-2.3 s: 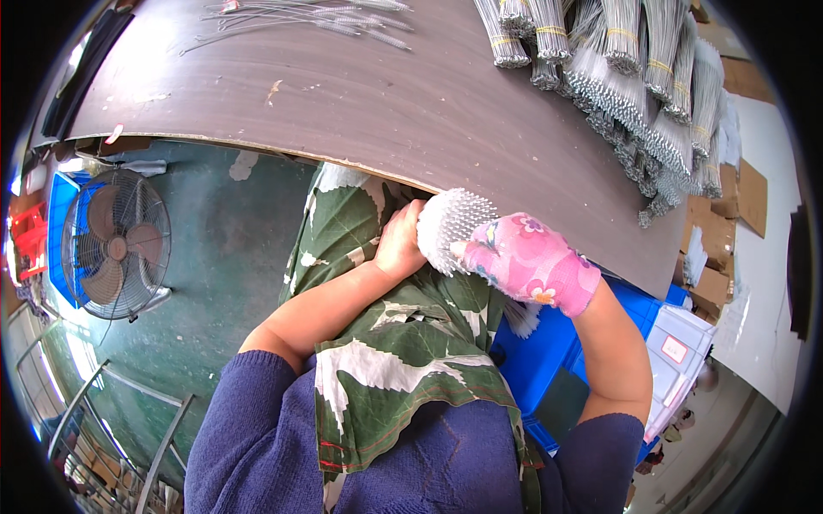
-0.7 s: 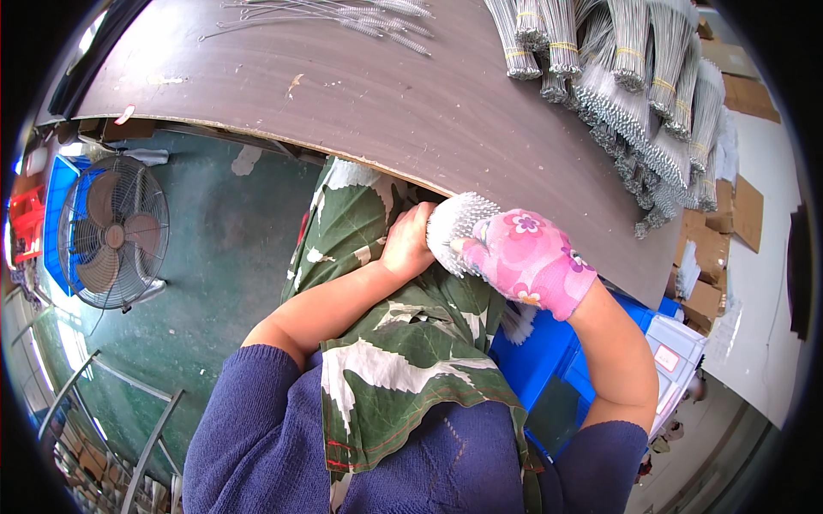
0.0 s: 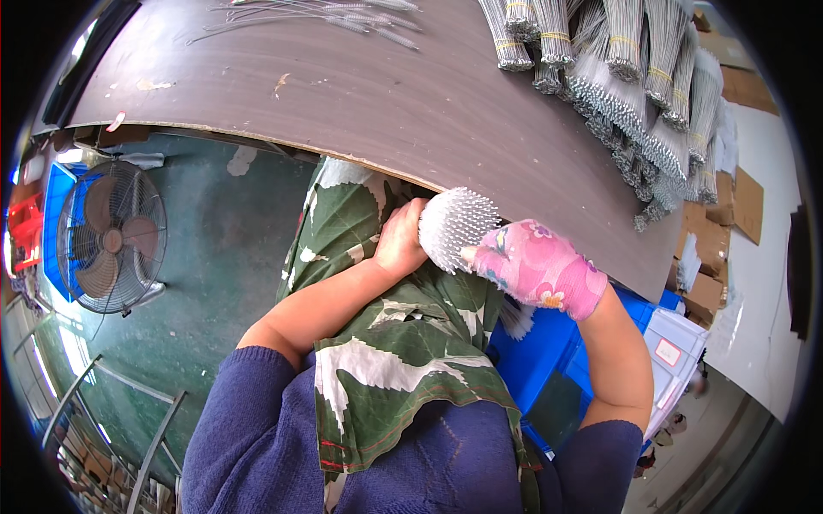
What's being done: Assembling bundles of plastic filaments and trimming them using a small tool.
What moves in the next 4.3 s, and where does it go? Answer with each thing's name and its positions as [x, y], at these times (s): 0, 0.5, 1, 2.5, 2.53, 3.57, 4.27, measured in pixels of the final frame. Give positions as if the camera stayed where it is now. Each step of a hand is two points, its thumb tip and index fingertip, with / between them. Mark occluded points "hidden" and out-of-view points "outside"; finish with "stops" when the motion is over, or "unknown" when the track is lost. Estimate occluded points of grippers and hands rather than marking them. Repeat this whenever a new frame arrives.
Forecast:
right hand: [470, 253]/[487, 261] [460, 261]/[490, 269] [461, 260]/[487, 268] [487, 254]/[498, 270] [486, 254]/[497, 271] [479, 250]/[498, 262] [477, 247]/[505, 257]

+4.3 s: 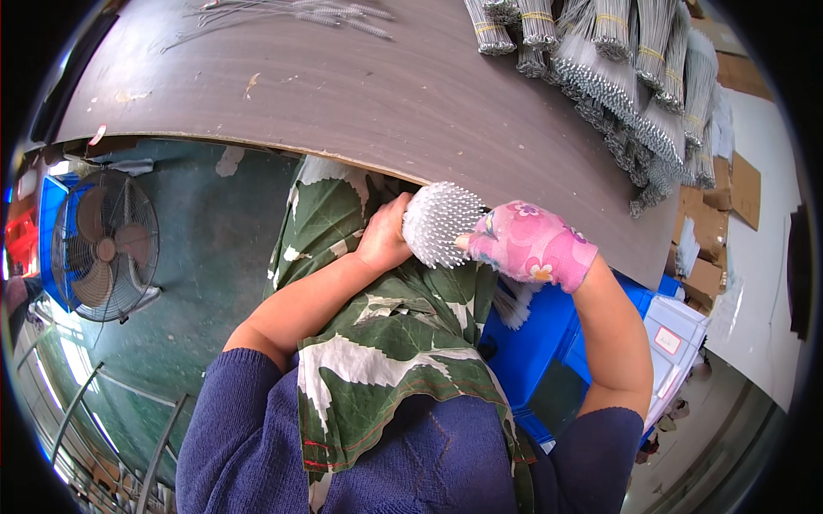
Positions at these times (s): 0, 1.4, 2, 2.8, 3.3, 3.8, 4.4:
left hand: [427, 232]/[416, 207] [435, 243]/[434, 208] stops
right hand: [460, 240]/[492, 249] [449, 282]/[483, 259] [477, 272]/[479, 279] [469, 258]/[496, 266] [470, 260]/[498, 265] [479, 269]/[491, 278] [474, 267]/[482, 281]

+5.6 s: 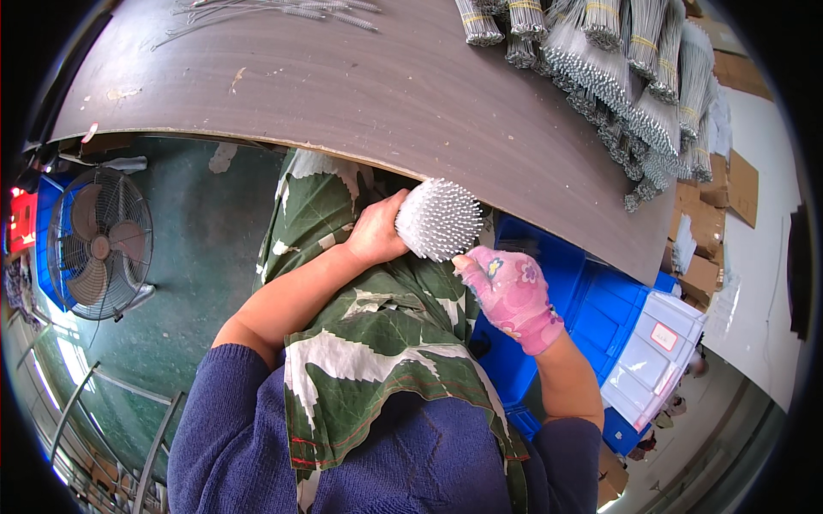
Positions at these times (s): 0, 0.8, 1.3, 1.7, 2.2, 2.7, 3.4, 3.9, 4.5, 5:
bundle of white bristle brushes: [438, 220] [439, 221] [438, 220] [449, 205] [461, 214] stops
small thin metal tool: hidden hidden hidden [477, 236] [462, 244] [471, 263] [478, 272] stops
single thin wire brush: hidden hidden hidden hidden hidden [446, 256] [458, 261] stops
left hand: [422, 228]/[412, 204] [421, 229]/[415, 202] [424, 229]/[417, 204] [450, 258]/[439, 211] [410, 250]/[399, 219] [449, 267]/[451, 254] [459, 269]/[467, 262] stops
right hand: [460, 263]/[470, 268] [464, 249]/[480, 263] [467, 248]/[487, 254] [477, 255]/[476, 228] [469, 263]/[463, 230] [488, 281]/[479, 260] [493, 276]/[494, 283] [497, 275]/[498, 287] stops

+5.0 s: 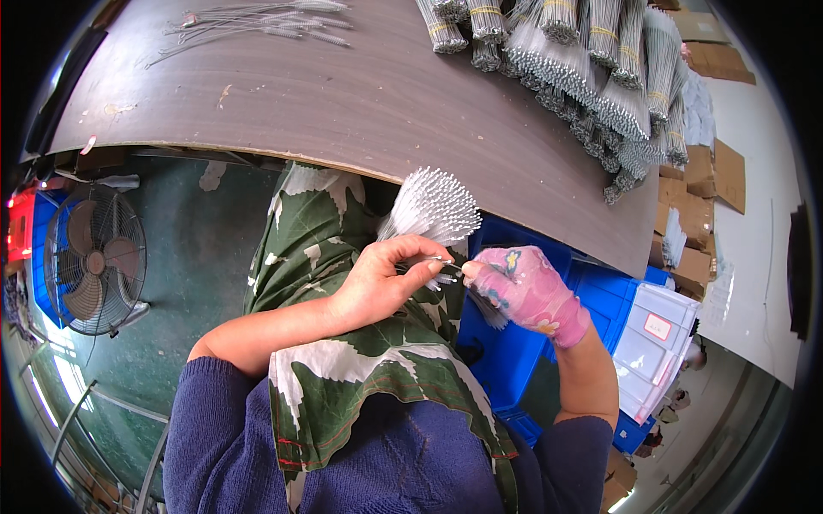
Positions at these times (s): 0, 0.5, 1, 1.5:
small thin metal tool: [457, 267] [468, 266] [462, 279] [464, 288]
single thin wire brush: [437, 260] [439, 265] [441, 274] [442, 284]
left hand: [438, 266]/[445, 259] [440, 272]/[445, 266] [445, 282]/[449, 278] [445, 292]/[449, 289]

